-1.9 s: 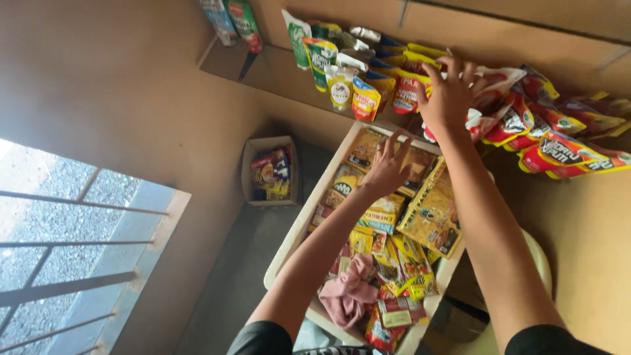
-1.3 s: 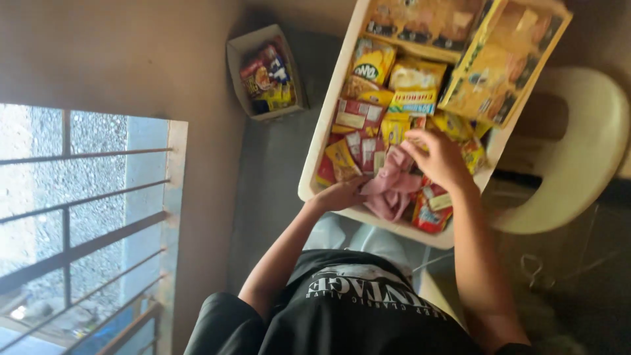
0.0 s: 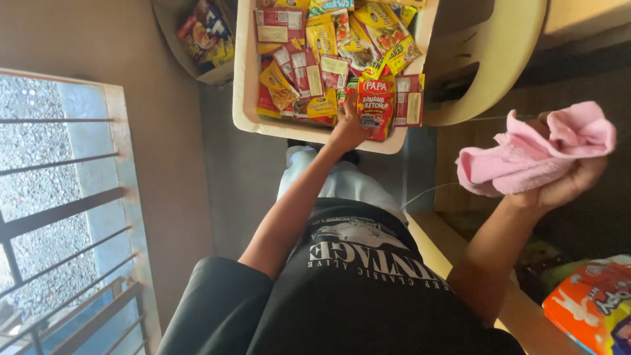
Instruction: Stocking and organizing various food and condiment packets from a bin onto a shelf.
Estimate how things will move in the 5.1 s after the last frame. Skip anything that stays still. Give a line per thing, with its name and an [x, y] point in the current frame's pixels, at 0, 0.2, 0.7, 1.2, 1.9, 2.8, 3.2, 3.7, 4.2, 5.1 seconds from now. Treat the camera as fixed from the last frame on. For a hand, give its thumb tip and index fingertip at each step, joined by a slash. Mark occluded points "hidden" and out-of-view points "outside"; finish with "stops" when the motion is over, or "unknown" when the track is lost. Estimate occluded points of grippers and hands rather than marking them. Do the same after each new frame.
pink cloth: [537, 150] [509, 134] [379, 142] [312, 109] [324, 123] [324, 110] [296, 93] [314, 104] [320, 108] [332, 94]
red Papa banana ketchup pouch: [375, 106] [359, 110] [254, 79] [266, 87] [254, 96] [251, 65] [274, 54] [304, 56] [289, 82] [267, 37]
dark red sachet with cream label: [409, 101] [409, 101] [382, 86] [343, 68] [288, 43] stops
left hand: [376, 131]/[352, 92] [340, 126]/[338, 106] [275, 111]/[275, 91] [269, 87]/[293, 95] [262, 83]/[288, 87] [251, 64]/[284, 67] [287, 96]/[266, 56] [291, 92]/[291, 79] [294, 108]/[289, 84] [276, 99]/[279, 80]
right hand: [602, 150]/[584, 153] [571, 121]/[567, 110] [380, 99]/[390, 100] [279, 49]/[284, 35] [266, 73]/[261, 68] [263, 106]/[261, 97] [324, 42]/[325, 34] [267, 75]/[260, 70] [284, 85]/[276, 75] [388, 30]/[387, 24]

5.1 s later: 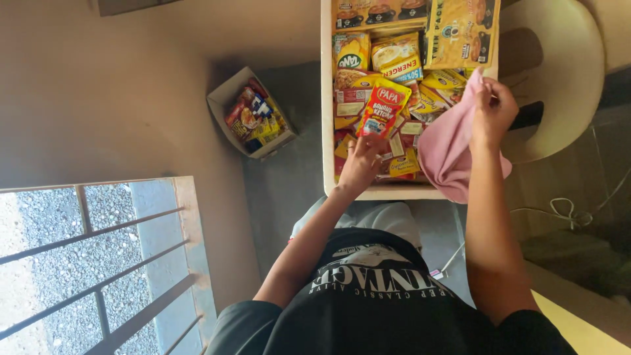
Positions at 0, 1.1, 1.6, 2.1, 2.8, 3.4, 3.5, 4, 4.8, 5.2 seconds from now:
pink cloth: [454, 150] [470, 156] [475, 168] [465, 146] [463, 96] [463, 96] [463, 96] [453, 153] [628, 186] [599, 188]
red Papa banana ketchup pouch: [383, 110] [388, 136] [423, 115] [410, 97] outside outside outside hidden hidden hidden
left hand: [378, 160]/[386, 144] [378, 156]/[374, 142] [386, 153]/[382, 140] [394, 109]/[391, 103] outside [392, 49]/[403, 25] [389, 89]/[398, 78] [388, 178]/[397, 164] [451, 153]/[426, 139] [455, 150]/[458, 142]
right hand: [483, 87]/[481, 82] [397, 106]/[394, 107] [410, 138]/[409, 129] [440, 108]/[439, 96] outside outside [461, 11]/[457, 3] [403, 163]/[412, 152] outside/[617, 149] [580, 149]/[554, 137]

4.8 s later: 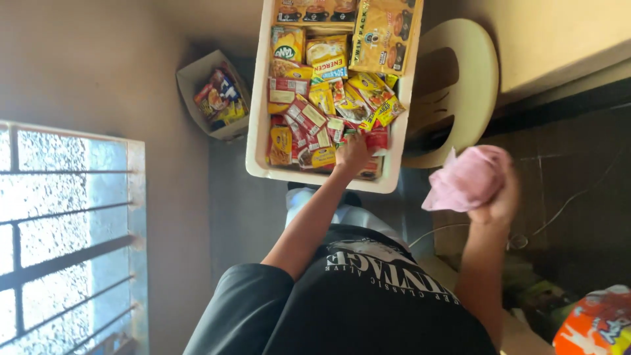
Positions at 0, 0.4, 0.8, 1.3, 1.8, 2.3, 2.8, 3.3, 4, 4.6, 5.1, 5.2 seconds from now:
pink cloth: [466, 179] [436, 175] [380, 192] [326, 144] [326, 134] [327, 138] [310, 142] [327, 142] [312, 148] [308, 115] [309, 129] [318, 126]
white and red Silver Swan soy sauce pouch: [376, 140] [381, 136] [379, 146] [294, 125] [290, 133] [288, 131] [286, 129] [284, 126] [294, 101] [283, 112] [291, 116] [290, 120]
left hand: [376, 148]/[356, 133] [373, 144]/[375, 136] [371, 177]/[378, 167] [285, 116]/[299, 115] [271, 104]/[288, 100] [267, 102]/[292, 104] [270, 105]/[298, 109] [263, 100]/[297, 100] [284, 97]/[301, 104] [274, 92]/[294, 94] [283, 104]/[301, 108] [276, 105]/[300, 107]
right hand: [511, 159]/[491, 153] [457, 149]/[441, 136] [387, 142]/[377, 135] [340, 116]/[339, 104] [279, 115]/[281, 92] [284, 140]/[286, 122] [283, 160]/[284, 149] [289, 104]/[293, 95] [304, 122]/[304, 118] [285, 133]/[289, 127] [310, 114]/[306, 111] [318, 106]/[314, 108]

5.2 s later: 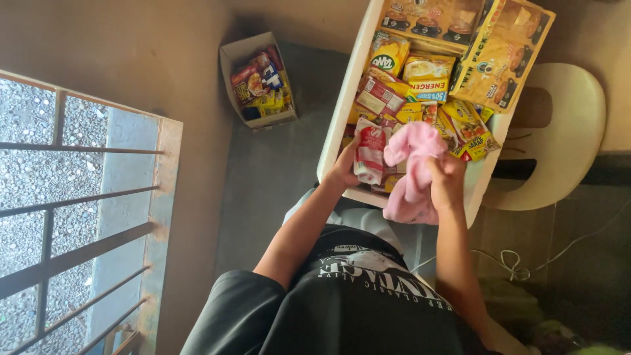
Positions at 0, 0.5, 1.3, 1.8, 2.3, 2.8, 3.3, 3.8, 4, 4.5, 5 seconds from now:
pink cloth: [412, 170] [391, 145] [400, 190] [434, 156] [392, 162] [424, 148] stops
white and red Silver Swan soy sauce pouch: [370, 151] [362, 160] [407, 145] [375, 147] [376, 114] [487, 41] outside outside outside outside outside
left hand: [358, 132]/[382, 138] [345, 134]/[372, 135] [400, 152]/[389, 111] [372, 130]/[385, 142] [378, 110]/[376, 104] [478, 39]/[489, 28] outside outside outside outside outside
right hand: [427, 154]/[420, 154] [367, 152]/[368, 136] [414, 139]/[414, 126] [460, 126]/[457, 109] [379, 174]/[370, 158] [533, 25]/[548, 2] outside outside outside outside outside

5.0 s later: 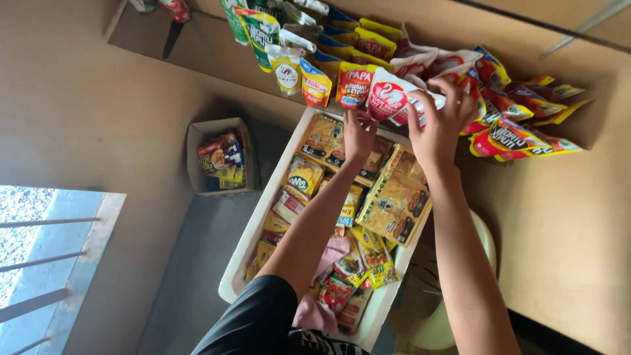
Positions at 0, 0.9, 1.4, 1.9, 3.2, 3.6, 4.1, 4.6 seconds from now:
pink cloth: [321, 291] [290, 289] [421, 331] [378, 314] [392, 293] [361, 320] [365, 304] [369, 299]
green Del Monte tomato sauce pouch: [335, 291] [335, 291] [335, 291] [352, 296] [331, 267] [337, 247] [332, 263] [325, 273]
left hand: [375, 122]/[365, 116] [268, 254]/[271, 244] [293, 258]/[297, 252] [343, 299]/[345, 295] [330, 280]/[331, 261] [335, 270]/[333, 258] [328, 287]/[333, 278] [314, 253]/[332, 255]
right hand: [409, 108]/[414, 99] [309, 262]/[310, 256] [437, 297]/[443, 285] [380, 292]/[380, 288] [427, 269]/[416, 252] [320, 309]/[315, 286] [330, 289]/[321, 276] [325, 274]/[325, 254]

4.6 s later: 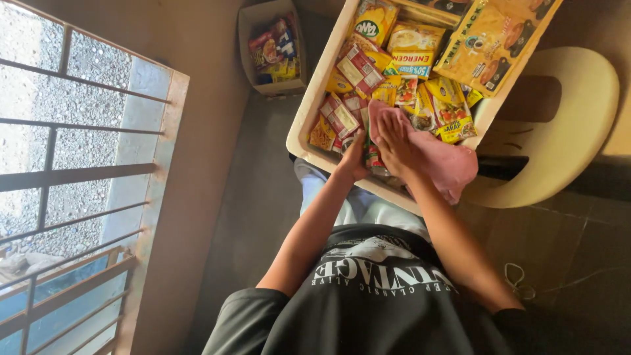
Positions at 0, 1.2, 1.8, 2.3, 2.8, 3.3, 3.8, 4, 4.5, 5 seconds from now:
pink cloth: [432, 156] [441, 164] [434, 170] [420, 157] [414, 147] [422, 159] [419, 157] [412, 130] [410, 151] [427, 160]
green Del Monte tomato sauce pouch: [375, 154] [403, 126] [384, 120] [359, 113] [361, 120] [359, 113] [368, 120] [370, 121] [374, 115] [371, 115]
left hand: [364, 129]/[383, 132] [373, 118]/[388, 112] [365, 109]/[361, 86] [333, 111]/[360, 109] [341, 121]/[355, 119] [339, 96]/[357, 97] [366, 118]/[374, 117] [351, 112]/[374, 113] [342, 120]/[365, 122] [366, 111]/[374, 112]
right hand: [380, 138]/[380, 117] [434, 134]/[422, 122] [413, 154]/[408, 146] [367, 144]/[363, 127] [360, 160]/[351, 135] [357, 142]/[365, 121] [415, 127]/[417, 133] [381, 125]/[396, 116] [354, 156]/[359, 125] [391, 175]/[389, 140]

